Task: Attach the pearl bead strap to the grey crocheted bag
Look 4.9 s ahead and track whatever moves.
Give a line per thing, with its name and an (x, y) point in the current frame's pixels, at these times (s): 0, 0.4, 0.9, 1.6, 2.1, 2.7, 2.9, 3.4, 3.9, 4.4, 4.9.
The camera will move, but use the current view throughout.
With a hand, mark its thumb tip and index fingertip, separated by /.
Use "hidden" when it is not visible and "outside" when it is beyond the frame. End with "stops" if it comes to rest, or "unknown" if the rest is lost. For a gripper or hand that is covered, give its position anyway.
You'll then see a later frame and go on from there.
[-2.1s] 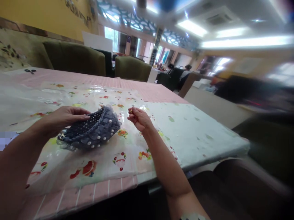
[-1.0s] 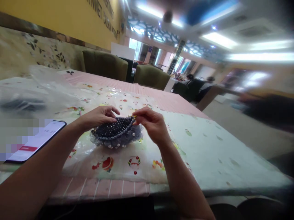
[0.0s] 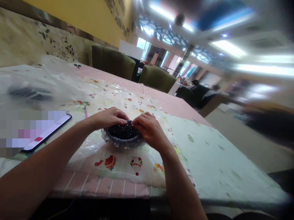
grey crocheted bag with pearls: (123, 134) (125, 132) (118, 131) (124, 127) (122, 128) (126, 127) (132, 121) (127, 132) (125, 133) (125, 134) (130, 131)
left hand: (127, 124)/(130, 125) (128, 123)/(130, 124) (121, 119)/(123, 120) (125, 116)/(128, 113) (123, 117)/(123, 114) (124, 116)/(125, 116) (128, 112)/(129, 111) (131, 122)/(132, 123) (130, 123)/(132, 125) (131, 124)/(132, 125) (133, 121)/(135, 119)
right hand: (136, 124)/(135, 128) (140, 122)/(139, 124) (140, 119)/(140, 120) (143, 117)/(141, 120) (140, 118)/(137, 121) (138, 120)/(136, 123) (142, 120)/(138, 121) (137, 122)/(134, 125) (135, 123)/(135, 125) (135, 123)/(134, 125) (136, 122)/(137, 123)

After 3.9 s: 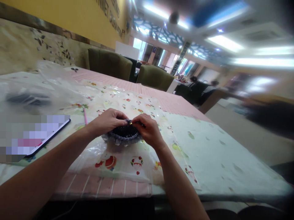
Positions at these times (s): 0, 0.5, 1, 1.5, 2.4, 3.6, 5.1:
grey crocheted bag with pearls: (123, 133) (124, 134) (128, 131) (131, 126) (132, 127) (132, 129) (129, 133)
left hand: (128, 123)/(130, 125) (129, 124)/(131, 125) (131, 121)/(132, 119) (132, 121)/(134, 119) (132, 119)/(135, 115) (133, 121)/(136, 116) (132, 119)/(133, 120)
right hand: (133, 123)/(133, 125) (133, 122)/(132, 125) (134, 122)/(135, 122) (138, 122)/(135, 119) (140, 119)/(138, 119) (140, 118)/(139, 123) (136, 120)/(134, 121)

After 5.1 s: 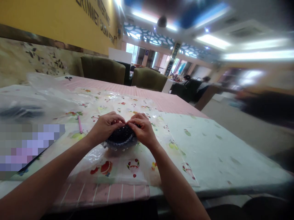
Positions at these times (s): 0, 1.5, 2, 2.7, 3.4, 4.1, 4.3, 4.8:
grey crocheted bag with pearls: (121, 137) (125, 143) (120, 138) (124, 132) (127, 134) stops
left hand: (124, 123)/(125, 123) (115, 155)/(120, 145) (117, 132)/(117, 133) (102, 141)/(103, 139) (131, 131)/(130, 127) (131, 130)/(126, 128) (131, 131)/(127, 130) (128, 129)/(125, 128)
right hand: (128, 122)/(126, 125) (127, 131)/(134, 134) (128, 132)/(127, 133) (133, 125)/(133, 128) (132, 126)/(131, 128) stops

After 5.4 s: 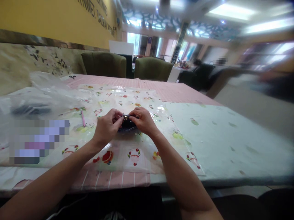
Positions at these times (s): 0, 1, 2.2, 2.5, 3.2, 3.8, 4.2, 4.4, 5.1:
grey crocheted bag with pearls: (128, 125) (115, 125) (114, 125) (113, 124) (116, 127) (113, 129) (113, 130) (113, 130) (116, 129)
left hand: (123, 117)/(121, 116) (113, 118)/(116, 117) (112, 117)/(115, 114) (112, 116)/(114, 113) (114, 118)/(118, 112) (113, 121)/(115, 121) (113, 123)/(112, 125) (113, 123)/(112, 125) (114, 124)/(115, 122)
right hand: (130, 117)/(128, 118) (122, 123)/(123, 125) (120, 122)/(119, 123) (119, 124)/(120, 125) (122, 119)/(121, 121) (119, 121)/(121, 124) (118, 123)/(121, 126) (119, 123)/(121, 127) (120, 121)/(119, 120)

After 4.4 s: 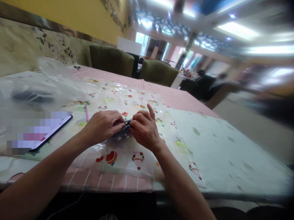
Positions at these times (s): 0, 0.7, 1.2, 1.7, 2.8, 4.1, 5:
left hand: (124, 124)/(121, 125) (123, 125)/(124, 122) (127, 124)/(125, 122) (124, 125)/(125, 122) (127, 125)/(127, 124) (125, 125)/(125, 126) (128, 128)/(130, 126)
right hand: (130, 124)/(131, 128) (130, 123)/(129, 121) (132, 122)/(129, 121) (131, 123)/(129, 120) (132, 123)/(131, 124) (130, 124)/(130, 123) (133, 125)/(134, 127)

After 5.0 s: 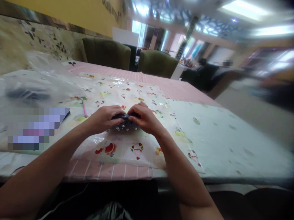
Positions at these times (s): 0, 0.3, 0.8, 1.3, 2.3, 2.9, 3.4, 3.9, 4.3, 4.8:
grey crocheted bag with pearls: (124, 123) (124, 123) (125, 122) (125, 122) (125, 123) (127, 125) (125, 121) (123, 118) (123, 116) (122, 114)
left hand: (124, 119)/(126, 118) (124, 119)/(125, 119) (124, 117)/(126, 116) (124, 117)/(126, 116) (125, 117)/(127, 117) (125, 118)/(125, 119) (124, 115)/(125, 114) (124, 111)/(123, 112) (121, 116)/(122, 103) (112, 105)/(112, 102)
right hand: (129, 117)/(130, 118) (128, 117)/(130, 117) (129, 116)/(130, 117) (130, 116)/(130, 117) (129, 116)/(130, 117) (130, 119)/(131, 118) (130, 114)/(128, 114) (130, 110)/(127, 114) (136, 108)/(134, 109) (136, 105)/(136, 106)

